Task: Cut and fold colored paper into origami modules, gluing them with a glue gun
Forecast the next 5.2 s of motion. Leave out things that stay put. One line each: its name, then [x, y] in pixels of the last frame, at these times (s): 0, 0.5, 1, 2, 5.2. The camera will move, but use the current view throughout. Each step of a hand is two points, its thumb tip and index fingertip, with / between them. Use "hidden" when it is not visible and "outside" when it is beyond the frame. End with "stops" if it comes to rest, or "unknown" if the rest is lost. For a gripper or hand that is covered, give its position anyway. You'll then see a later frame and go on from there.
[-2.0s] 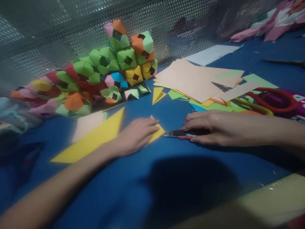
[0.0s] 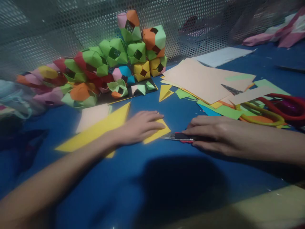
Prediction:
red and black utility knife: [183, 137] [178, 141] [171, 143] [187, 108] [190, 110]
left hand: [158, 130]/[164, 129] [158, 131]/[164, 130] [158, 132]/[164, 130] [157, 127]/[155, 121] [167, 174]/[145, 172]
right hand: [193, 144]/[179, 142] [187, 146]/[172, 144] [180, 147]/[166, 144] [190, 113]/[183, 107] [206, 148]/[192, 140]

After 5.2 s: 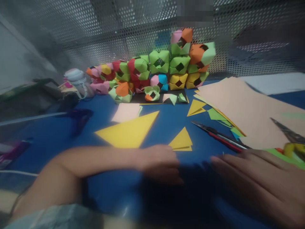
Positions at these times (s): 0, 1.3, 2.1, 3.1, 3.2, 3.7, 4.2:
small creased yellow paper square: [182, 141] [181, 145] [172, 129] [174, 119] [175, 120] [170, 122] [174, 122]
small creased yellow paper square: [196, 108] [196, 108] [205, 97] [171, 123] [171, 124] [172, 116] [176, 118]
left hand: [180, 184]/[161, 173] [176, 145]/[176, 130] [165, 129]/[164, 109] [164, 126]/[168, 120] [166, 124]/[168, 120] [161, 118]/[158, 110] [165, 119]/[164, 114]
right hand: [232, 179]/[217, 166] [183, 134]/[183, 133] [207, 98]/[208, 90] [176, 129]/[175, 132] [175, 130]/[174, 132] [179, 121]/[184, 121] [180, 112]/[190, 124]

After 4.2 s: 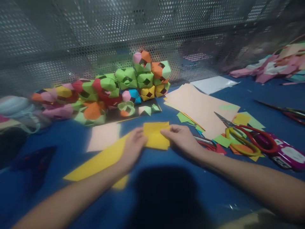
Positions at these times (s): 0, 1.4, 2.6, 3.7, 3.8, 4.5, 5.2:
left hand: [148, 137]/[145, 131] [152, 140]/[149, 136] [152, 140]/[151, 138] [155, 147]/[150, 137] [155, 147]/[148, 130] [158, 151]/[160, 136] [155, 150]/[153, 132]
right hand: [159, 130]/[169, 138] [161, 131]/[164, 142] [160, 136]/[161, 139] [164, 127]/[166, 134] [165, 126]/[166, 133] [163, 129]/[167, 135] [165, 125]/[168, 132]

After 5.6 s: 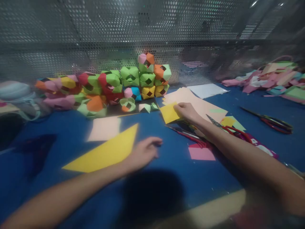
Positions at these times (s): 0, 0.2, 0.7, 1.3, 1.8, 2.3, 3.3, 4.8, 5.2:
red and black utility knife: [187, 135] [187, 135] [183, 132] [186, 134] [186, 134] [186, 134] [186, 134] [186, 115] [182, 119]
small creased yellow paper square: [170, 113] [170, 114] [172, 114] [169, 113] [169, 113] [167, 116] [159, 135] [146, 129] [150, 132]
small creased yellow paper square: [170, 113] [170, 114] [172, 113] [170, 113] [169, 112] [167, 115] [159, 133] [143, 127] [143, 126]
large yellow paper triangle: [108, 153] [108, 153] [113, 157] [111, 161] [111, 161] [113, 160] [94, 130] [96, 132] [96, 132]
left hand: [157, 150]/[162, 143] [162, 160]/[171, 162] [135, 140]/[139, 132] [139, 140]/[142, 130] [141, 136]/[140, 125] [130, 138]/[138, 127] [133, 121]/[137, 116] [139, 130]/[137, 124] [142, 129]/[137, 127]
right hand: [176, 107]/[178, 112] [175, 105]/[176, 109] [178, 127]/[177, 129] [178, 117]/[175, 121] [173, 109]/[165, 104] [172, 113]/[169, 113] [166, 131]/[163, 125] [182, 117]/[182, 117] [173, 120]/[172, 117]

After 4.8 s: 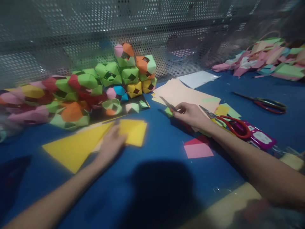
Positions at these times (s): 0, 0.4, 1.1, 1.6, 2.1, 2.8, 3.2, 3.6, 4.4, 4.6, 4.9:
red and black utility knife: [176, 111] [173, 116] [176, 118] stops
small creased yellow paper square: [135, 133] [140, 135] [150, 119] stops
small creased yellow paper square: [132, 131] [131, 130] [130, 128] [144, 144] [144, 141] [149, 151] stops
left hand: [127, 136]/[124, 128] [129, 134]/[125, 133] [126, 132]/[126, 138] [137, 140]/[134, 143] [141, 144]/[137, 141] [137, 144]/[139, 141] [137, 145]/[140, 146] [135, 147]/[140, 149] [136, 147]/[139, 148] stops
right hand: [172, 114]/[173, 113] [164, 119]/[162, 115] [160, 115]/[157, 109] [150, 138]/[147, 131] [151, 139]/[148, 129] [156, 142]/[150, 143] [151, 145]/[150, 147] [154, 150]/[158, 154] [156, 152]/[158, 156] [157, 154]/[159, 157] [157, 154]/[161, 158]

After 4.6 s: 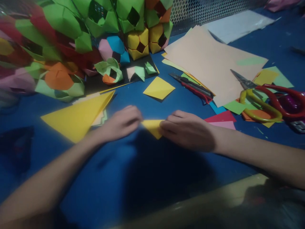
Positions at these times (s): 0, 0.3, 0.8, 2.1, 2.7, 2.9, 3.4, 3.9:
small creased yellow paper square: [154, 128] [154, 127] [154, 128] [150, 121] [159, 126] [159, 126] [159, 126] [152, 111]
left hand: [140, 121]/[142, 126] [140, 120]/[142, 124] [143, 118]/[144, 120] [161, 133]/[162, 137] [154, 134]/[148, 138] [154, 135]/[147, 135] [153, 135]/[148, 123] [141, 117]/[137, 123]
right hand: [165, 131]/[166, 133] [165, 130]/[169, 135] [165, 129]/[169, 135] [168, 128]/[164, 130] [190, 130]/[188, 137] [188, 123]/[186, 129] [176, 116]/[167, 113] [164, 107]/[162, 99]

